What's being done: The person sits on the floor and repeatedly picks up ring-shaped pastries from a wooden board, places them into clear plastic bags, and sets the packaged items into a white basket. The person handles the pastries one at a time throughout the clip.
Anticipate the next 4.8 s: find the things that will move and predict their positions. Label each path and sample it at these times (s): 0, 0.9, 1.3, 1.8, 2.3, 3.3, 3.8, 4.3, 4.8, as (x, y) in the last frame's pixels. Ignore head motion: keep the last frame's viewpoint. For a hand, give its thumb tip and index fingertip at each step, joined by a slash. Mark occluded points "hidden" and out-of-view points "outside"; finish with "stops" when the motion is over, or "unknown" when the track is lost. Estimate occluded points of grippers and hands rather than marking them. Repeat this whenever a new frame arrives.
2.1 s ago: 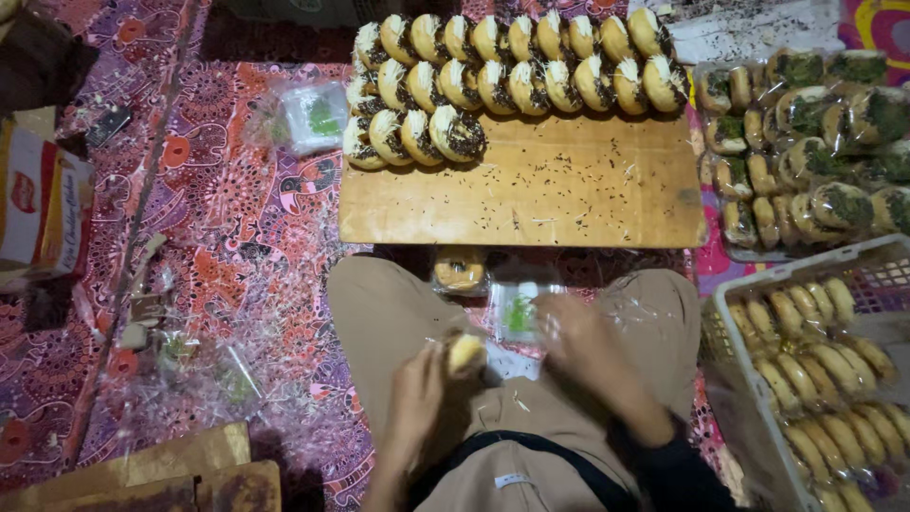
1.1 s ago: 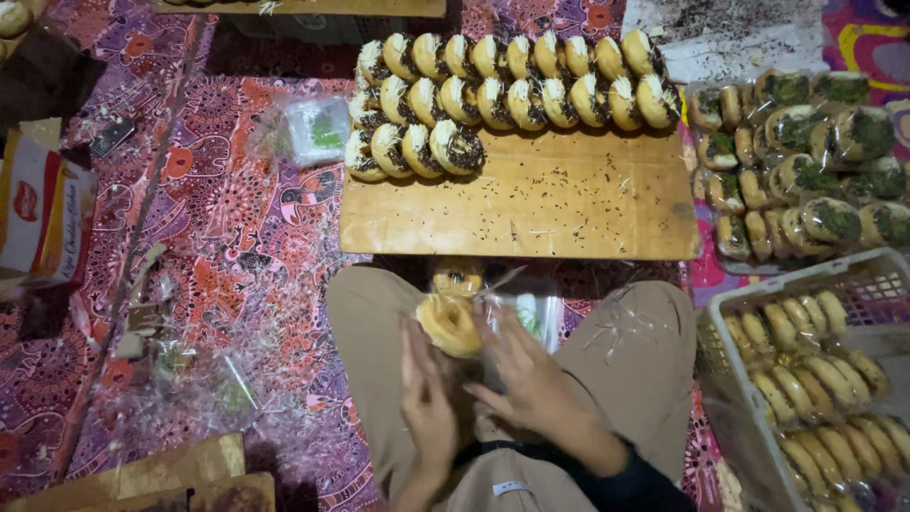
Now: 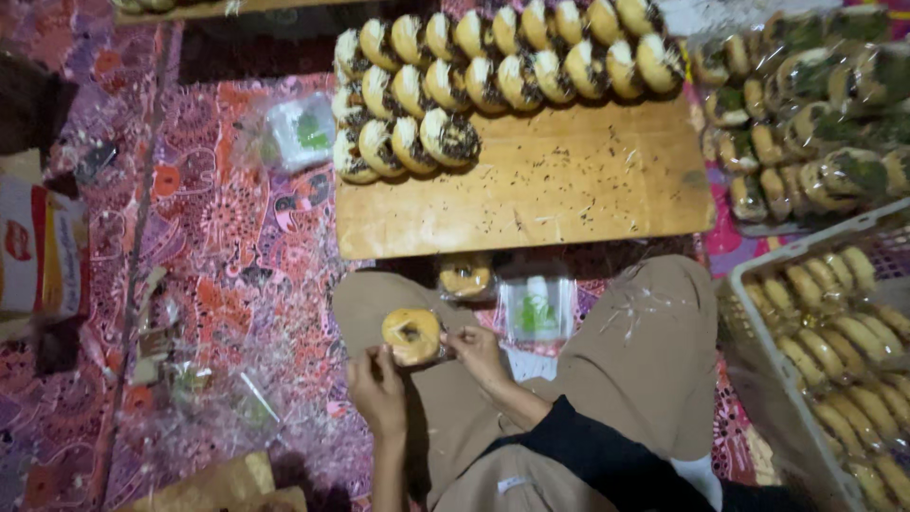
bagged ring pastry: (412, 336) (459, 302) (560, 360) outside outside hidden hidden hidden hidden
bagged ring pastry: (465, 276) (527, 349) (560, 388) outside outside hidden hidden hidden hidden
left hand: (384, 348)/(381, 352) (457, 282)/(462, 281) (533, 359)/(541, 350) (579, 358)/(548, 313) unknown
right hand: (444, 333)/(448, 342) (463, 293)/(462, 293) (557, 402)/(583, 329) outside outside (538, 344)/(542, 329) (565, 291)/(569, 288) (658, 163)/(657, 154) (707, 196)/(709, 188)

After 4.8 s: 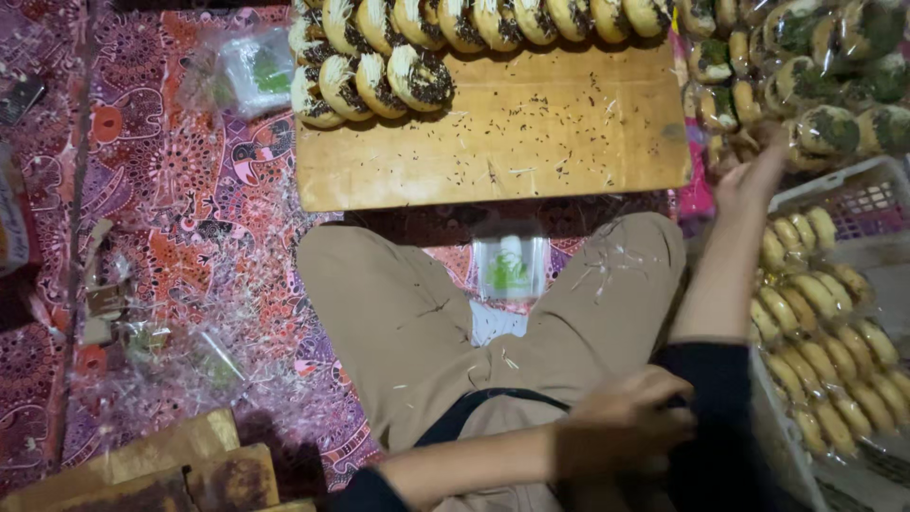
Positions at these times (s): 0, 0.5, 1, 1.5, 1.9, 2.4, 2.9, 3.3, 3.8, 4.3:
chocolate and cheese topped ring pastry: (421, 78) (421, 78) (421, 78) (421, 78) (421, 78) (428, 68) (502, 111) (498, 152) (439, 262) (480, 297)
clear plastic bag with green logo: hidden (495, 270) (494, 269) (521, 226) (504, 179) (371, 222) (346, 258) (372, 230) (435, 259) (479, 294)
left hand: (681, 436)/(675, 417) (487, 349)/(485, 342) (486, 313)/(480, 307) (566, 258)/(560, 236) (525, 233)/(535, 219) (326, 205)/(338, 197) (309, 251)/(326, 235) (329, 229)/(352, 204) (394, 259)/(401, 203) (440, 285)/(459, 248)
right hand: (698, 157)/(700, 148) (503, 248)/(508, 241) (504, 245)/(500, 238) (531, 259)/(516, 230) (505, 219)/(485, 177) (410, 82)/(462, 30) (541, 129)/(572, 59) (484, 184)/(518, 139) (448, 299)/(459, 226) (506, 359)/(491, 342)

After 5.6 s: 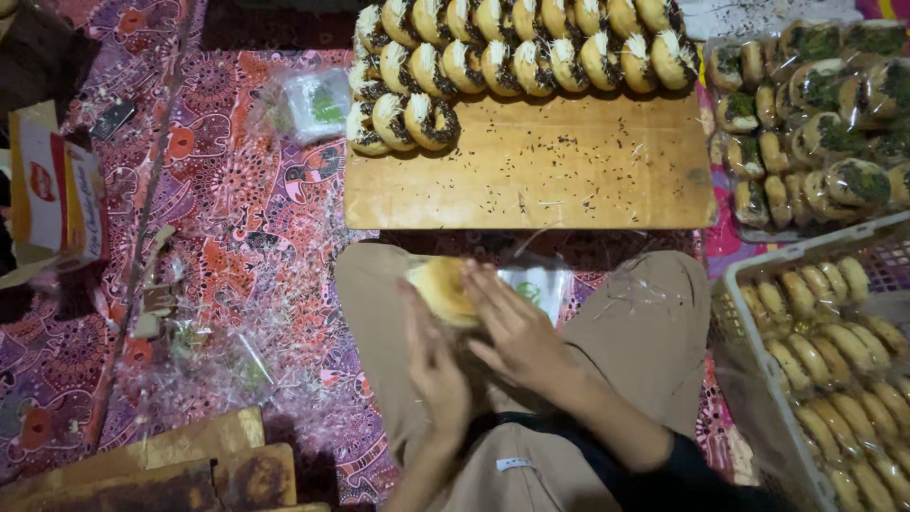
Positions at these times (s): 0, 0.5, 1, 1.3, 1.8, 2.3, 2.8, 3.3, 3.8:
chocolate and cheese topped ring pastry: (446, 290) (459, 337) (408, 290) (447, 263) (482, 245) (472, 247) stops
chocolate and cheese topped ring pastry: (431, 121) (431, 121) (431, 121) (431, 121) (431, 121) (431, 121) (446, 110) (519, 154) (457, 285)
clear plastic bag with green logo: (449, 290) (460, 339) (408, 294) (447, 265) (482, 245) (472, 247) stops
clear plastic bag with green logo: (532, 292) (532, 292) (532, 292) (519, 285) (524, 280) (503, 245) (368, 245) (375, 242) (384, 275)
left hand: (443, 326)/(412, 286) (416, 289)/(422, 290) (379, 297)/(374, 306) (426, 273)/(417, 277) (520, 264)/(499, 241) (485, 250)/(476, 219) (339, 261)/(345, 249) (341, 250)/(353, 242) (365, 266)/(381, 241)
right hand: (489, 322)/(497, 271) (483, 281)/(469, 298) (443, 293)/(444, 299) (532, 273)/(540, 266) (541, 285)/(538, 279) (502, 285)/(508, 229) (426, 127)/(472, 74) (503, 182)/(550, 140) (460, 310)/(482, 261)

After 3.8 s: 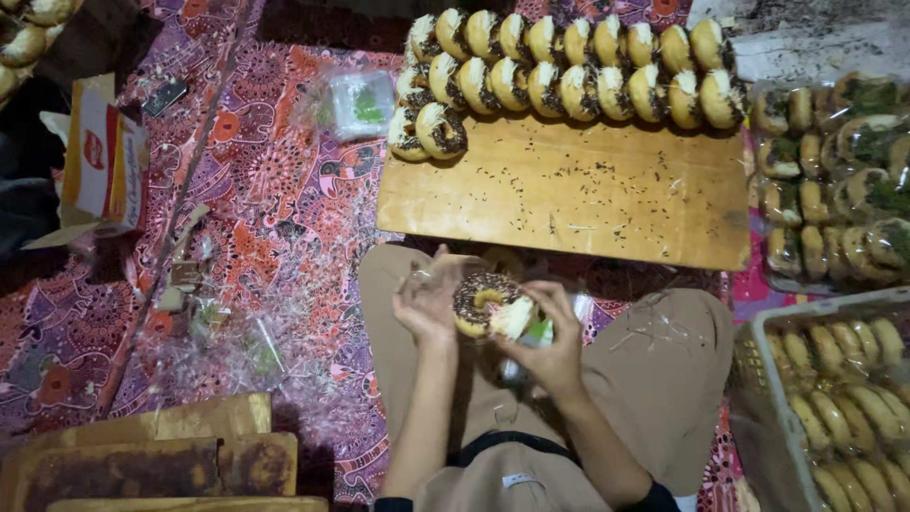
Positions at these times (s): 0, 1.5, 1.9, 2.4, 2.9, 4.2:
chocolate and cheese topped ring pastry: (491, 306) (537, 406) (487, 365) (513, 389) (473, 310) (500, 279)
clear plastic bag with green logo: (431, 292) (539, 400) (489, 364) (515, 388) (476, 314) (501, 278)
clear plastic bag with green logo: hidden hidden (564, 329) (564, 329) hidden (540, 318)
left hand: (402, 279)/(420, 255) (521, 363)/(526, 355) (477, 344)/(489, 329) (505, 364)/(505, 358) (466, 342)/(448, 305) (475, 268)/(468, 265)
right hand: (494, 332)/(520, 286) (533, 368)/(518, 342) (640, 316)/(638, 310) (520, 366)/(517, 347) (537, 351)/(551, 295) (557, 299)/(561, 298)

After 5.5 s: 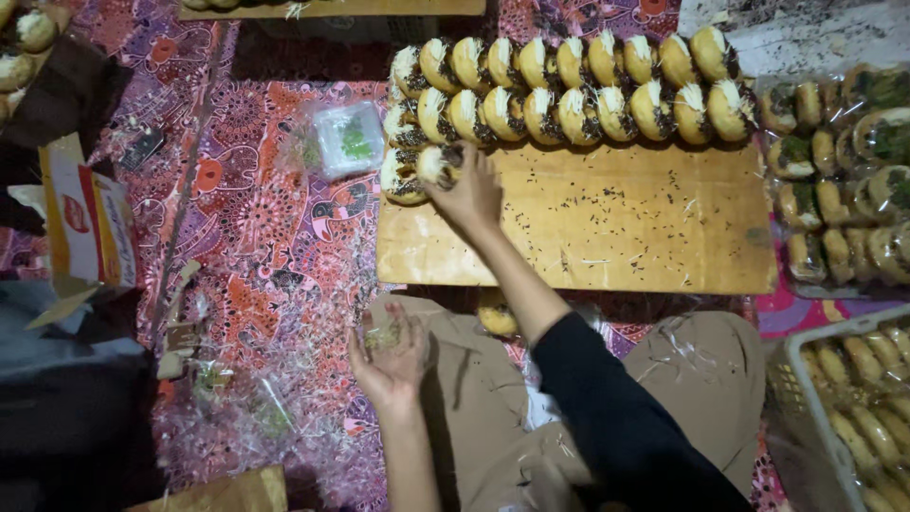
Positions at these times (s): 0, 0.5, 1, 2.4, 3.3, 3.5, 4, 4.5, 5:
chocolate and cheese topped ring pastry: (442, 168) (523, 226) (493, 370) outside (516, 419) (511, 439) (516, 439) (516, 437) (499, 469)
clear plastic bag with green logo: (387, 334) (390, 339) (421, 336) (569, 497) (514, 410) (510, 432) (515, 433) (515, 434) (499, 461)
left hand: (347, 338)/(364, 322) (347, 345)/(366, 321) (382, 343)/(401, 304) (544, 443)/(546, 447) (452, 478)/(433, 406) (430, 405)/(439, 344) (403, 380)/(386, 348) (358, 406)/(358, 376) (460, 425)/(473, 421)
right hand: (423, 196)/(458, 148) (509, 260)/(559, 214) (499, 399)/(517, 332) (550, 458)/(531, 442) (508, 441)/(512, 376) (507, 462)/(505, 394) (513, 466)/(507, 406) (518, 458)/(512, 400) (515, 504)/(507, 400)

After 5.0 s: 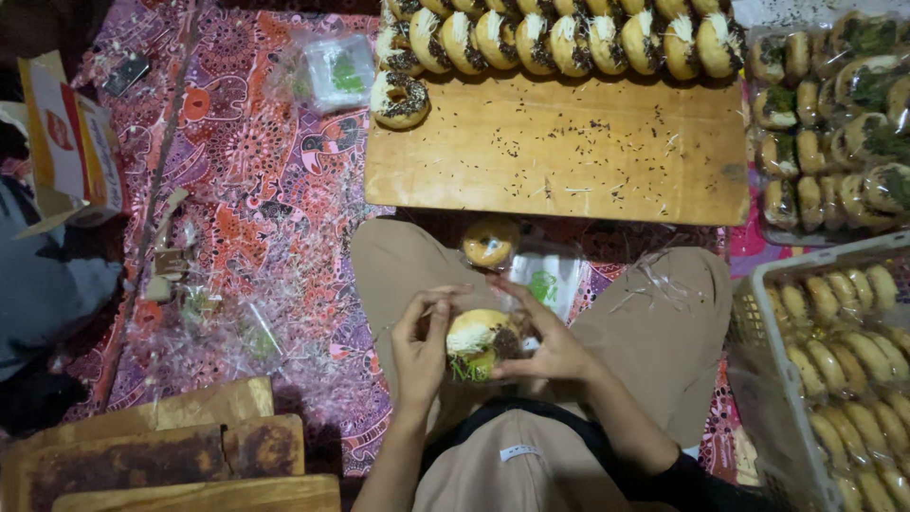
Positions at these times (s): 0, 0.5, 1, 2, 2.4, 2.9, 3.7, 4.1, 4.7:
chocolate and cheese topped ring pastry: (482, 346) (487, 358) (421, 266) (483, 239) (483, 239) (483, 239) (483, 239) (483, 239) hidden
chocolate and cheese topped ring pastry: (400, 101) (400, 101) (400, 101) (400, 101) (400, 101) (400, 101) (400, 101) (433, 162) (456, 232)
clear plastic bag with green logo: (482, 343) (488, 357) (424, 269) (483, 240) (483, 240) (483, 240) (483, 240) (483, 240) hidden
clear plastic bag with green logo: (545, 283) (545, 283) (545, 283) (538, 277) (531, 280) (317, 235) (300, 220) (335, 186) (447, 231)
left hand: (449, 300)/(461, 300) (456, 295)/(465, 300) (394, 276)/(393, 276) (518, 289)/(501, 264) (566, 270)/(563, 255) (337, 231)/(349, 227) (295, 250)/(319, 236) (328, 201)/(349, 188) (437, 228)/(469, 183)
right hand: (494, 375)/(495, 285) (514, 370)/(498, 328) (465, 262)/(463, 262) (550, 264)/(550, 259) (570, 289)/(563, 282) (410, 279)/(400, 223) (479, 200)/(514, 142) (441, 201)/(476, 155) (480, 270)/(507, 219)

